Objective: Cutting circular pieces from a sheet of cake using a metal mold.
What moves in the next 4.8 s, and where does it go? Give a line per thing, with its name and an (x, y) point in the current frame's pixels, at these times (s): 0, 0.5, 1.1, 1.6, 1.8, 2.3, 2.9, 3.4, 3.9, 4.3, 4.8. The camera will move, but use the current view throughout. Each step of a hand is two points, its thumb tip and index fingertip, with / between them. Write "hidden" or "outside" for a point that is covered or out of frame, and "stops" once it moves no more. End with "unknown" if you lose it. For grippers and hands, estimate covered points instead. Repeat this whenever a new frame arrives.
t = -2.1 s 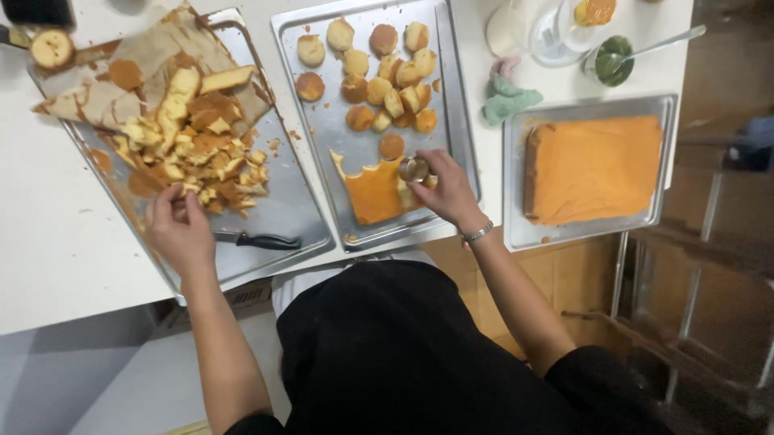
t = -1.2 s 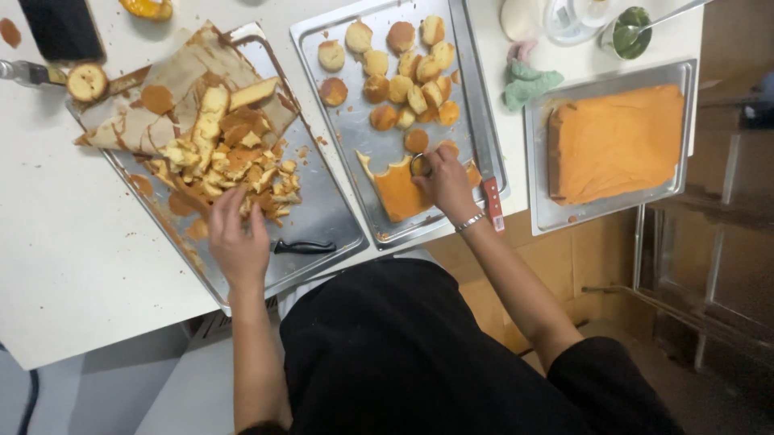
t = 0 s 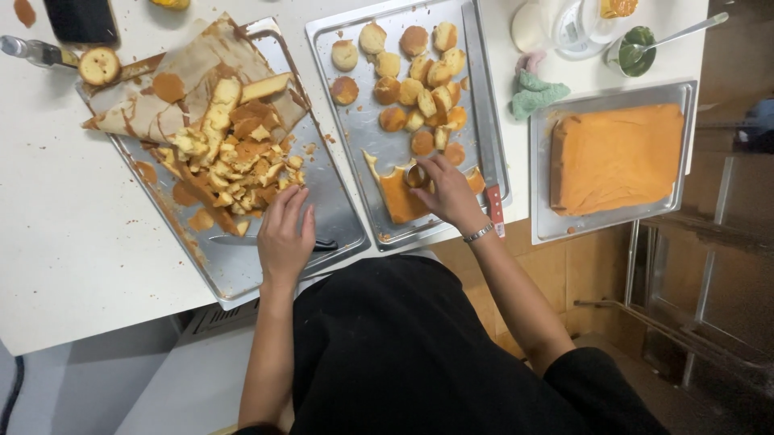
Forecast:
round metal cutter: (416, 176) (412, 179) (419, 148) (400, 182) (397, 183) (394, 187) (390, 183) (462, 145) (477, 171) (502, 175) (438, 202)
golden cake round: hidden hidden (418, 150) (401, 145) stops
left hand: (310, 209)/(304, 191) (312, 209)/(306, 191) (328, 217)/(325, 200) (327, 217)/(324, 199) (325, 218)/(322, 200) (322, 217)/(318, 201) (369, 180)/(378, 166) (387, 181)/(395, 173) (406, 165)/(430, 147) (405, 169)/(425, 152) (403, 178)/(413, 165)
right hand: (414, 191)/(418, 161) (410, 194)/(412, 166) (410, 163)/(423, 142) (401, 198)/(402, 166) (395, 199)/(397, 168) (394, 204)/(391, 174) (392, 199)/(384, 173) (458, 157)/(469, 139) (471, 180)/(485, 164) (495, 185)/(514, 161) (437, 217)/(441, 187)

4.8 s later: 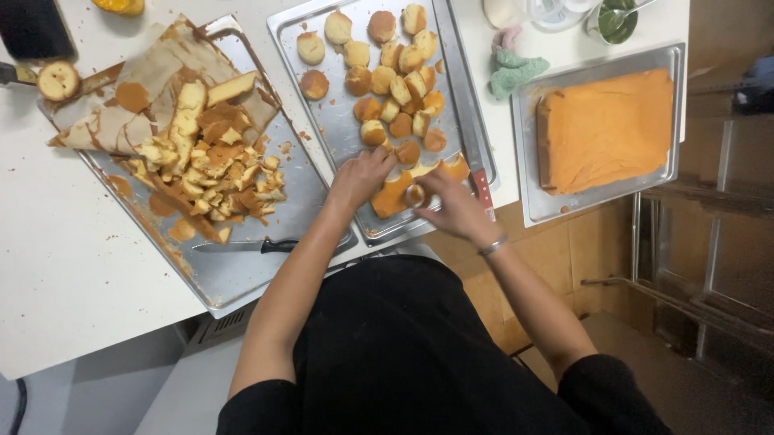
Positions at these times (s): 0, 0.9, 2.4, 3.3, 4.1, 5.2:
round metal cutter: (415, 195) (390, 202) (388, 205) (421, 170) (406, 196) (428, 147)
brown-topped cake round: hidden hidden hidden (412, 182) (354, 164) (354, 164)
left hand: (379, 173)/(389, 159) (244, 215)/(235, 204) (316, 227)/(313, 216) (367, 184)/(370, 180) (290, 217)/(278, 200) (382, 196)/(383, 186)
right hand: (415, 210)/(416, 179) (390, 218)/(383, 192) (392, 218)/(384, 196) (418, 176)/(428, 159) (402, 212)/(402, 180) (422, 163)/(431, 148)

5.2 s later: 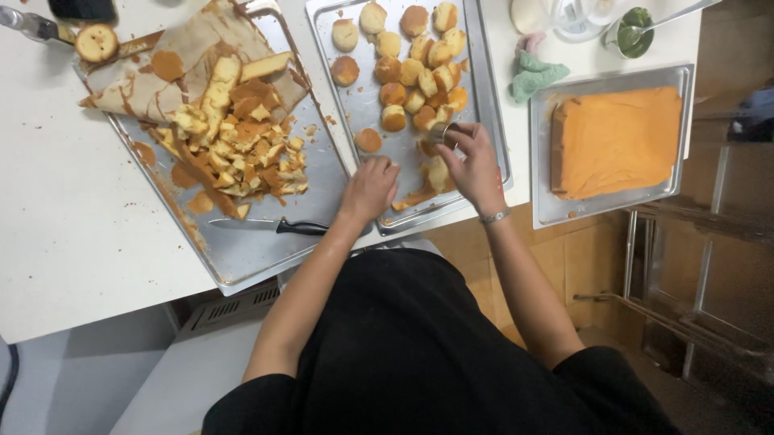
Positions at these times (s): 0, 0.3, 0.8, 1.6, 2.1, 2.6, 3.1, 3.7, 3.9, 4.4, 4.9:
round metal cutter: (444, 134) (449, 170) (436, 169) (435, 174) (476, 147) (452, 179) (453, 179) (447, 175) (446, 177) (440, 173) (467, 158)
small scalloped cake sheet: (432, 185) (432, 185) (432, 185) (432, 185) (432, 185) (432, 185) (432, 185) (432, 185) (441, 178) (441, 178) (456, 177)
pale cake round: hidden hidden hidden (435, 173) (454, 129) stops
left hand: (393, 183)/(395, 173) (385, 188)/(390, 183) (387, 189)/(393, 183) (400, 177)/(417, 159) (398, 180)/(399, 174) (290, 186)/(283, 180) (280, 190)/(271, 187) (395, 202)/(395, 190) (420, 192)/(424, 187) (420, 190)/(421, 187) (421, 200)/(423, 187)
right hand: (437, 150)/(447, 135) (446, 182)/(455, 152) (435, 188)/(440, 156) (427, 186)/(435, 161) (474, 158)/(484, 139) (448, 194)/(452, 169) (445, 193)/(456, 174) (436, 184)/(454, 170) (438, 186)/(451, 162) (446, 186)/(441, 170) (470, 164)/(472, 151)

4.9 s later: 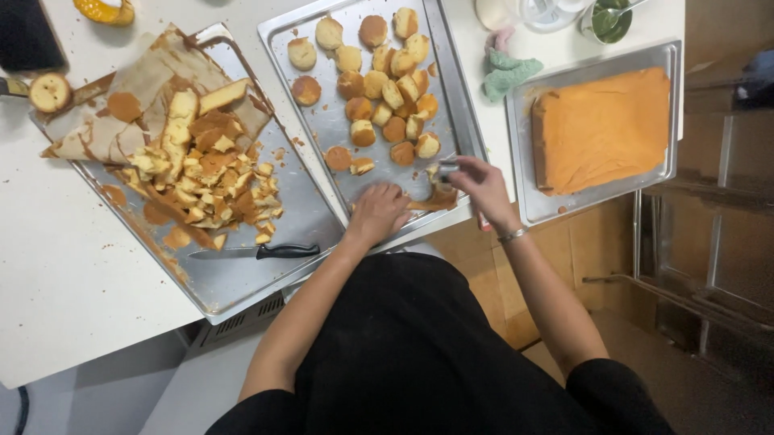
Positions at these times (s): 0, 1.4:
round metal cutter: (449, 172) (450, 199)
small scalloped cake sheet: (432, 199) (415, 186)
left hand: (407, 216)/(408, 203) (409, 204)/(404, 183)
right hand: (451, 178)/(453, 163) (439, 210)/(451, 185)

